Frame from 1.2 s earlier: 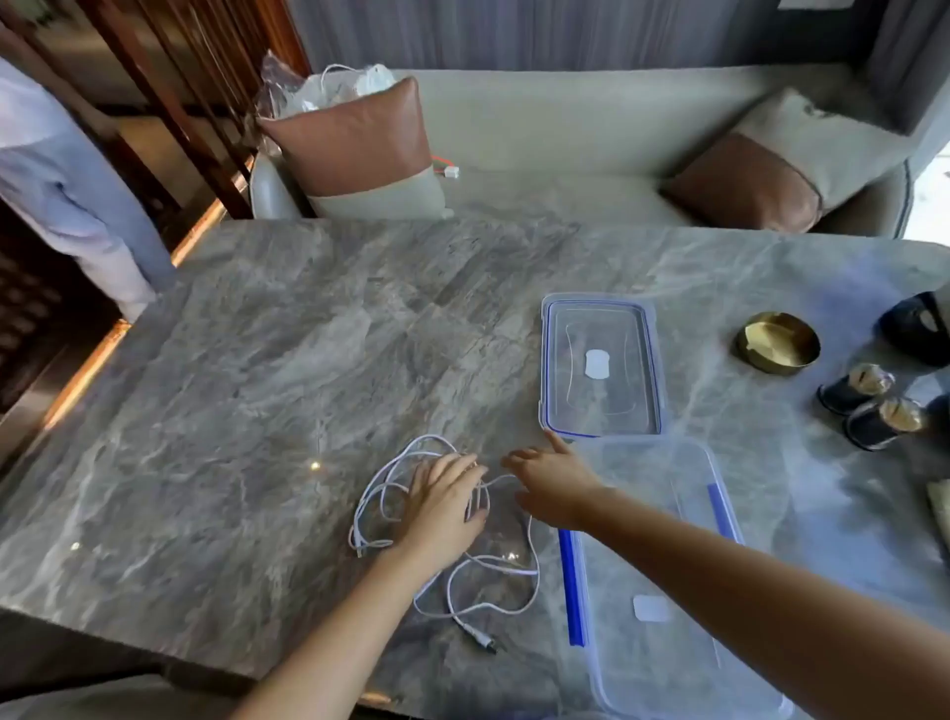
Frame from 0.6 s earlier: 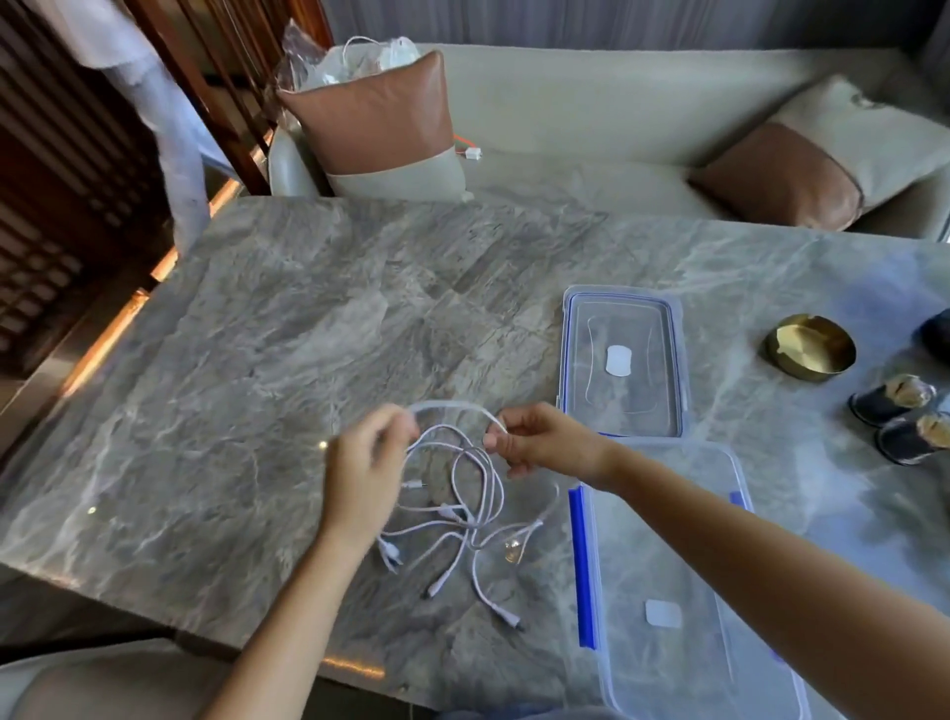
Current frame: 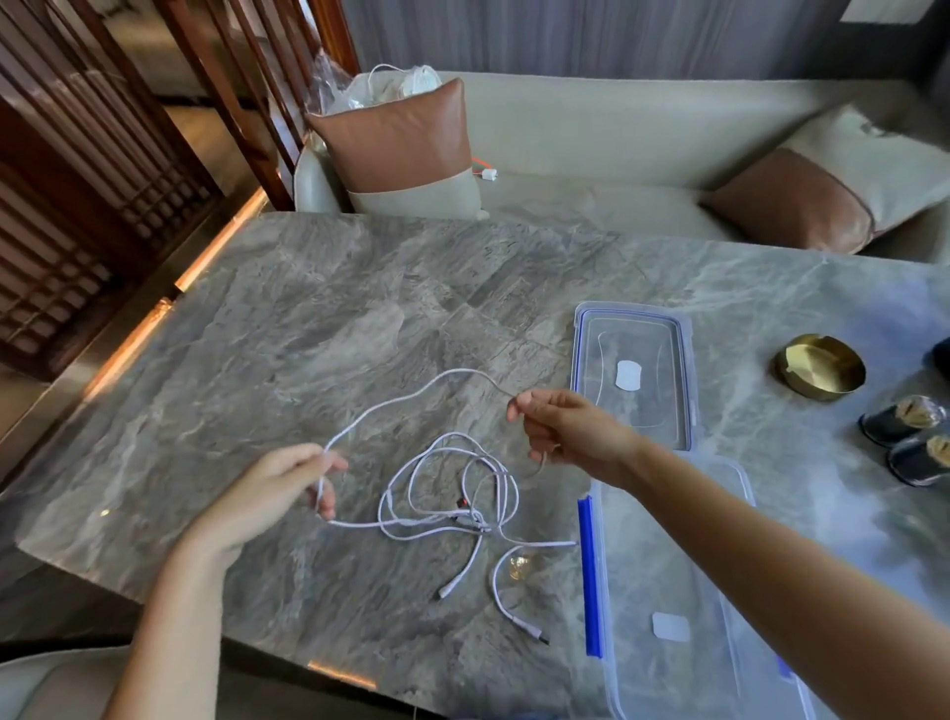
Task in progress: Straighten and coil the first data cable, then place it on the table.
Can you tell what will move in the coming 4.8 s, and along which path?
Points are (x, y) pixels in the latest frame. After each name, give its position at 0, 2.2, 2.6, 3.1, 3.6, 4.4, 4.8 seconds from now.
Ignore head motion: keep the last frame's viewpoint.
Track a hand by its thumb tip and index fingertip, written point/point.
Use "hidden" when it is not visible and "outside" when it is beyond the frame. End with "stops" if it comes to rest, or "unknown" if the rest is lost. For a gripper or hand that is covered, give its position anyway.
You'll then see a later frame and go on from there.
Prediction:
thin white data cable: (408, 396) (323, 416) (426, 483) (474, 474) (452, 463) (464, 419) (471, 409)
left hand: (325, 461)/(340, 470) (236, 394)/(260, 407) (408, 449)/(396, 403) (470, 444)/(485, 462) (444, 446)/(468, 445) (452, 411)/(473, 416) (453, 403)/(477, 415)
right hand: (514, 399)/(505, 421) (531, 376)/(541, 412) (507, 403)/(491, 423) (521, 402)/(513, 419) (510, 438)/(506, 440) (489, 435)/(493, 477) (504, 430)/(498, 431)

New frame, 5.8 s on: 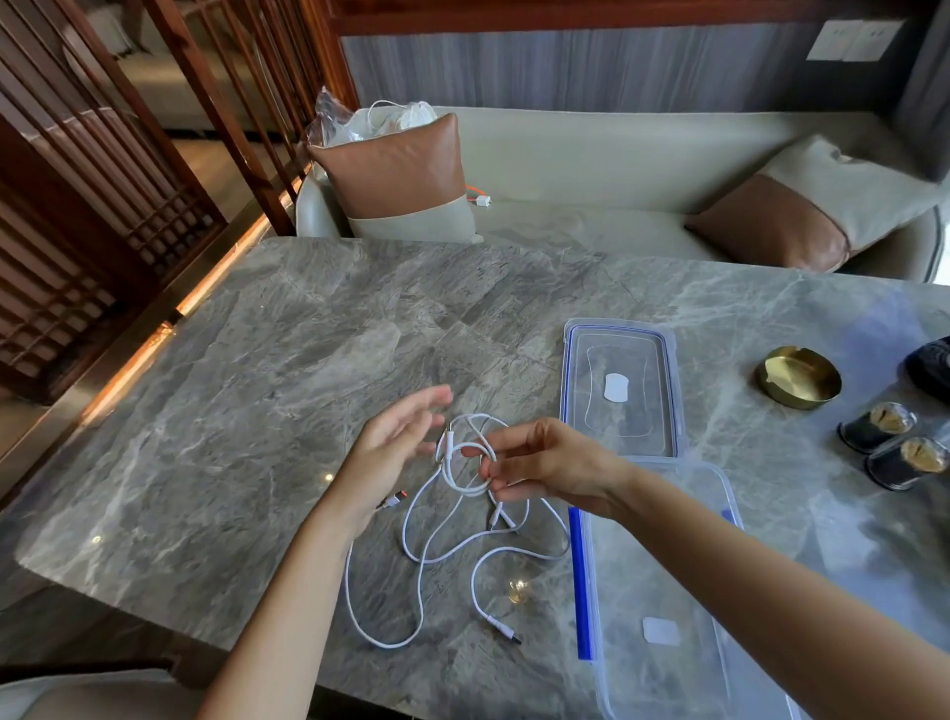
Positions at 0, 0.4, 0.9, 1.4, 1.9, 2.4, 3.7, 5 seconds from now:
thin white data cable: (466, 466) (478, 449) (485, 442) (485, 434) (475, 427) (475, 424) (470, 462) (494, 453)
left hand: (434, 415)/(454, 392) (450, 436)/(462, 435) (467, 441)/(469, 431) (473, 442)/(479, 440) (458, 425)/(466, 427) (458, 413)/(468, 417) (457, 449)/(472, 456) (488, 433)/(464, 449)
right hand: (482, 475)/(462, 456) (498, 458)/(478, 441) (502, 448)/(486, 431) (503, 441)/(489, 422) (496, 426)/(492, 416) (489, 454)/(476, 466) (499, 446)/(481, 444) (511, 447)/(503, 452)

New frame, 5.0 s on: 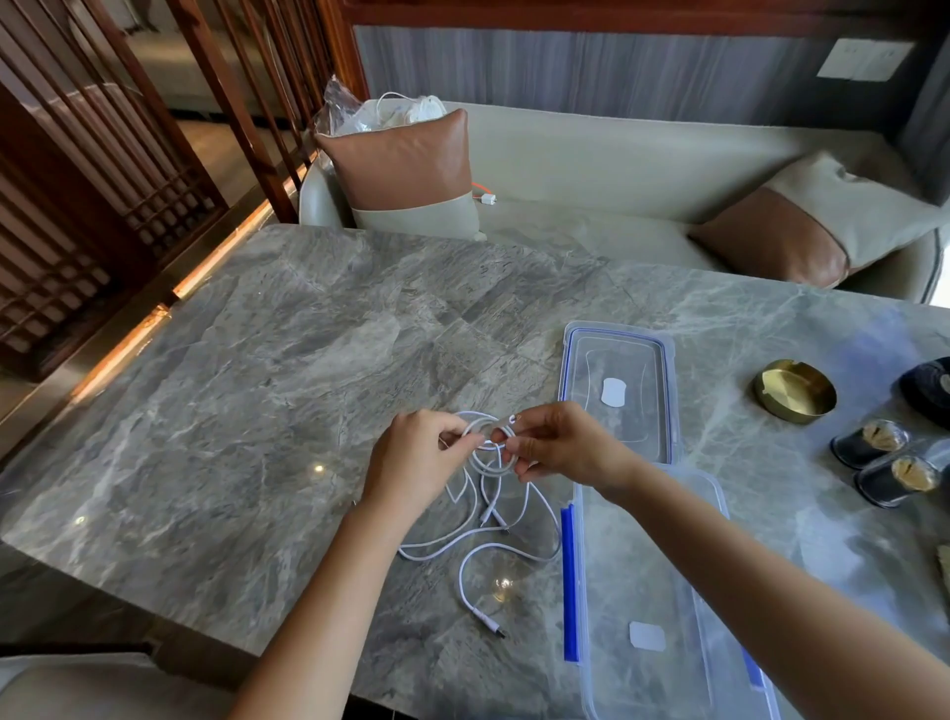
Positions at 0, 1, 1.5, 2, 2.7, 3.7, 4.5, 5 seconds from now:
thin white data cable: (490, 451) (482, 392) (480, 425) (479, 446) (494, 454) (486, 383) (482, 425) (492, 446)
left hand: (486, 431)/(460, 446) (468, 384)/(478, 393) (461, 417)/(469, 433) (467, 431)/(456, 452) (487, 439)/(476, 454) (466, 372)/(480, 384) (471, 411)/(482, 432) (475, 408)/(495, 386)
right hand: (508, 446)/(500, 450) (501, 449)/(470, 475) (515, 411)/(507, 403) (502, 434)/(480, 440) (510, 441)/(493, 447) (490, 441)/(463, 461) (498, 423)/(483, 429) (508, 437)/(506, 450)

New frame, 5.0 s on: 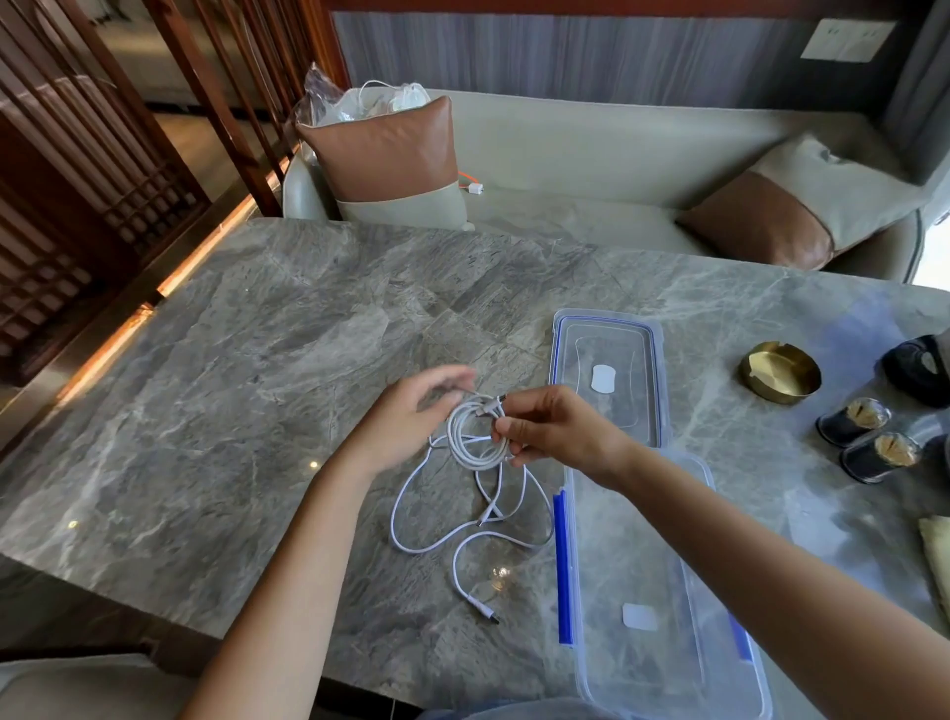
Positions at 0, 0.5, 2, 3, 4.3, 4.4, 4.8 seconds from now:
thin white data cable: (478, 434) (491, 414) (486, 402) (501, 419) (473, 422) (466, 416) (457, 366)
left hand: (461, 397)/(480, 374) (467, 438)/(477, 436) (467, 402)/(487, 410) (476, 410)/(500, 416) (461, 402)/(473, 412) (455, 396)/(467, 405) (444, 353)/(455, 358)
right hand: (494, 424)/(493, 438) (509, 407)/(506, 422) (498, 432)/(492, 430) (508, 421)/(483, 413) (492, 413)/(478, 423) (482, 418)/(475, 421) (469, 376)/(467, 381)

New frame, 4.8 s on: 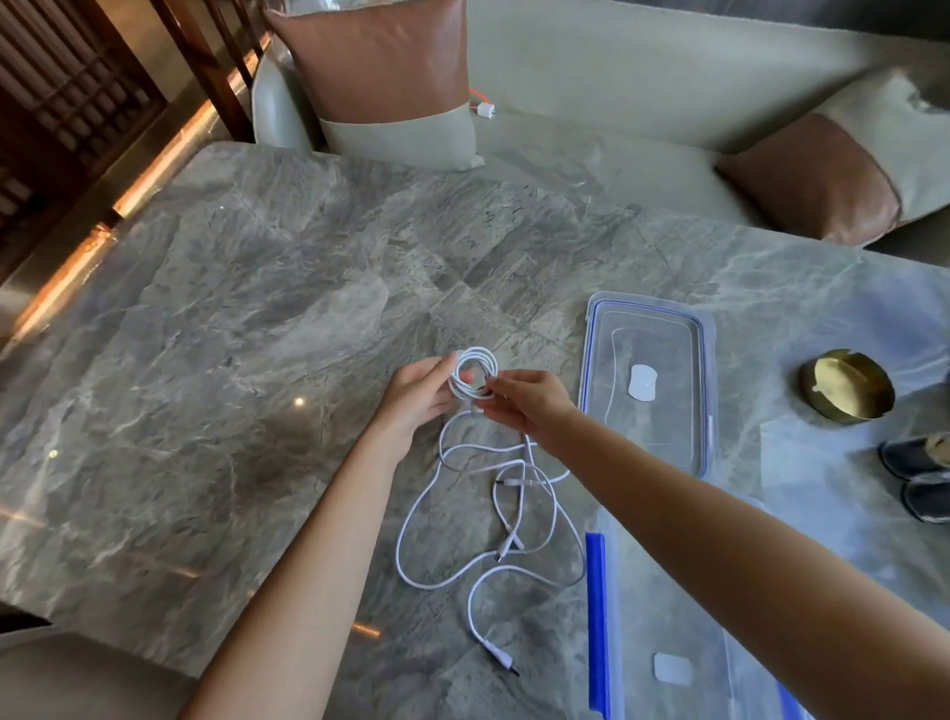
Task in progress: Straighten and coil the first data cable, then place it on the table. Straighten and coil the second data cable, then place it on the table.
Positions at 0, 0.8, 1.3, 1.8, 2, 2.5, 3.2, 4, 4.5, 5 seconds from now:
thin white data cable: (473, 373) (426, 360) stops
thick white data cable: (487, 552) (487, 552) (487, 552) (450, 470) (408, 407) (394, 442) (376, 448) (457, 444) (475, 433) (454, 426)
left hand: (458, 355)/(471, 361) (418, 363)/(409, 361) (409, 381)/(391, 376) (419, 448)/(428, 460) (349, 419)/(357, 438) (262, 461)/(273, 466) (235, 412)/(265, 416) (438, 454)/(463, 441) (461, 448)/(469, 435) (448, 430)/(459, 442)
right hand: (485, 381)/(481, 383) (438, 357)/(447, 355) (467, 372)/(468, 366) (450, 413)/(451, 417) (442, 403)/(436, 417) (518, 446)/(517, 468) (520, 476)/(529, 506) (516, 418)/(498, 418) (472, 450)/(484, 449) (488, 447)/(454, 522)

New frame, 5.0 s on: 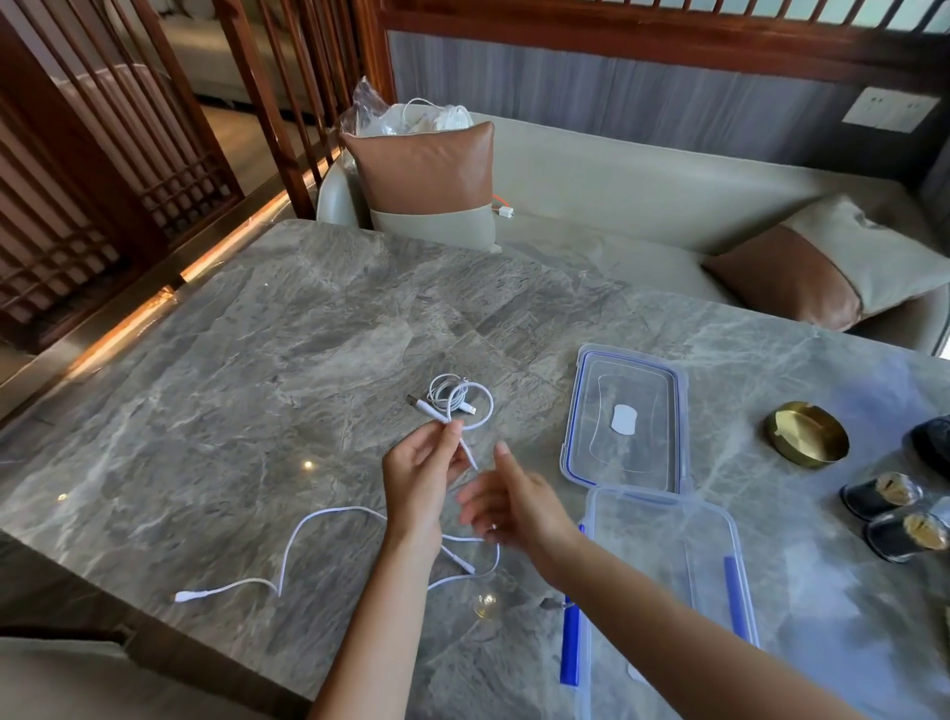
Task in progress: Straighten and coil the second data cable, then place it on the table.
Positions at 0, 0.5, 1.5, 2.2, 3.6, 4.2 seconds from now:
thick white data cable: (465, 413) (461, 429) (457, 457) (473, 425) (445, 434) (462, 451)
left hand: (459, 421)/(467, 428) (442, 419)/(452, 414) (437, 447)/(440, 444) (452, 427)/(447, 379) (420, 418)/(441, 413) (447, 433)/(449, 380)
right hand: (491, 439)/(458, 496) (469, 459)/(457, 439) (477, 463)/(463, 466) (494, 430)/(474, 415) (455, 459)/(441, 432) (472, 437)/(473, 463)

